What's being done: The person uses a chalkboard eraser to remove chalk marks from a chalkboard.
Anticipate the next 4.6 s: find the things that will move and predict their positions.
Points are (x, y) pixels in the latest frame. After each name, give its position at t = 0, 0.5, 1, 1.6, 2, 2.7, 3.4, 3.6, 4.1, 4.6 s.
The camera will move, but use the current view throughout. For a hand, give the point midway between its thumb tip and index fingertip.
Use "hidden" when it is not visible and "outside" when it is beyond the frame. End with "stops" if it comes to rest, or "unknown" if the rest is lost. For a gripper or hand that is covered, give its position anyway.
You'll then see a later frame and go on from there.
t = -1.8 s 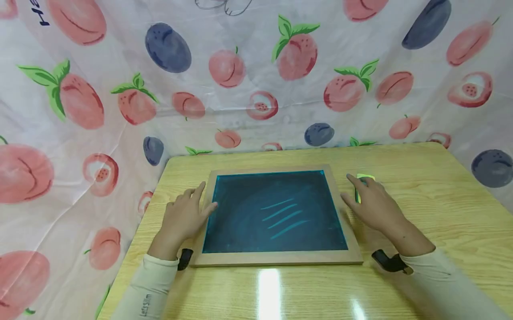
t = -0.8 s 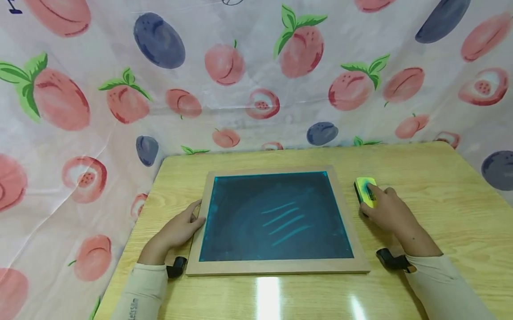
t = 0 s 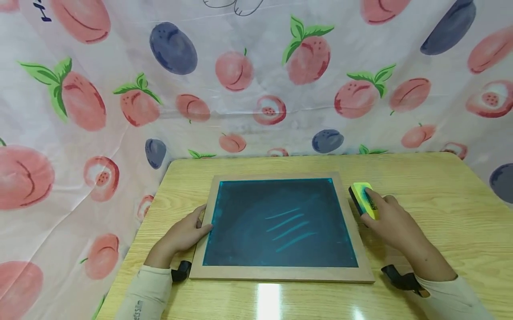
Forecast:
yellow chalkboard eraser: (365, 201) (350, 208) (334, 225) (337, 228) (337, 228) (329, 234) (316, 245) (316, 245) (331, 235) (338, 232)
right hand: (366, 201) (351, 209) (336, 225) (338, 229) (337, 231) (330, 238) (315, 251) (316, 250) (330, 239) (336, 235)

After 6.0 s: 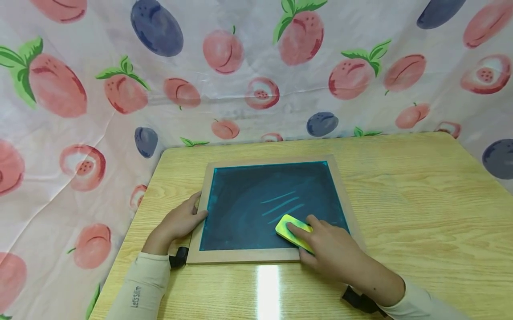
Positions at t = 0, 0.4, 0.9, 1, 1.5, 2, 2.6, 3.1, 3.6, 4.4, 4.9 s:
yellow chalkboard eraser: (297, 233) (301, 230) (311, 224) (314, 222) (318, 219) (307, 225) (282, 237) (294, 232) (316, 216) (326, 202) (323, 204)
right hand: (294, 238) (297, 235) (309, 227) (311, 225) (313, 223) (302, 230) (278, 243) (291, 236) (312, 220) (325, 205) (322, 208)

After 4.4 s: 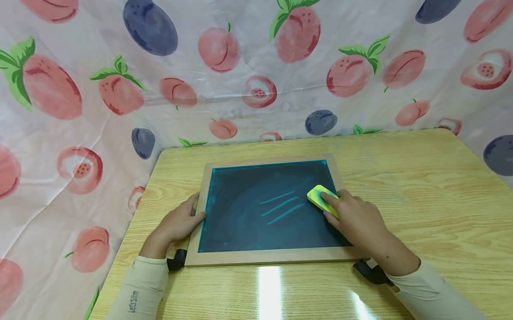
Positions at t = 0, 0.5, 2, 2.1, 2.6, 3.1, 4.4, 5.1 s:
yellow chalkboard eraser: (325, 201) (323, 203) (289, 232) (289, 232) (300, 218) (317, 203) (292, 230) (313, 209)
right hand: (324, 204) (321, 208) (288, 243) (289, 242) (299, 227) (315, 211) (291, 241) (312, 217)

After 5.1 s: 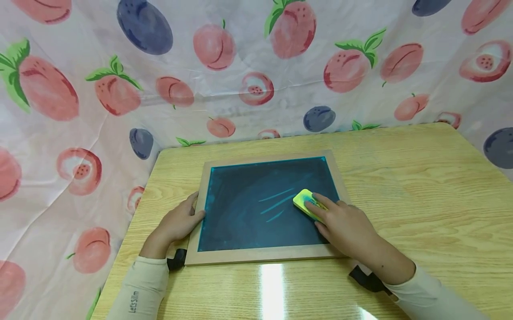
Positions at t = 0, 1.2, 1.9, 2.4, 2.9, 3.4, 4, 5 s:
yellow chalkboard eraser: (312, 205) (318, 200) (290, 215) (276, 231) (286, 221) (307, 200) (316, 193) (281, 223)
right hand: (311, 214) (315, 209) (291, 224) (276, 241) (285, 230) (307, 208) (315, 200) (281, 233)

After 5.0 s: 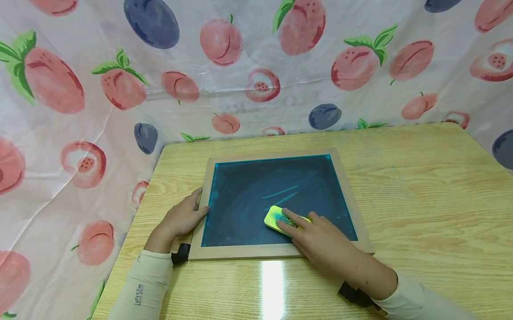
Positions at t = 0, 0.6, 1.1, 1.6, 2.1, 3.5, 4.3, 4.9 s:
yellow chalkboard eraser: (285, 221) (282, 224) (302, 201) (314, 191) (309, 194) (283, 206) (308, 188) (285, 201)
right hand: (285, 231) (285, 232) (304, 210) (316, 200) (310, 204) (284, 214) (309, 195) (287, 210)

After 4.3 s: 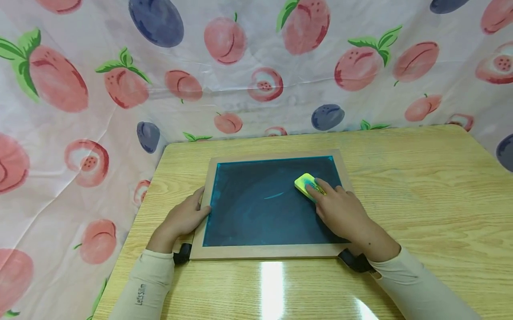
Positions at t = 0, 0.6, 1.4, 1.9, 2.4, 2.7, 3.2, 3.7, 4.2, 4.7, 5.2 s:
yellow chalkboard eraser: (310, 188) (288, 201) (264, 224) (275, 211) (301, 191) (304, 189) (284, 198) (262, 222) (274, 207) (295, 190) (292, 191)
right hand: (311, 196) (290, 210) (269, 235) (278, 222) (302, 201) (305, 200) (286, 209) (266, 235) (277, 217) (297, 202) (294, 202)

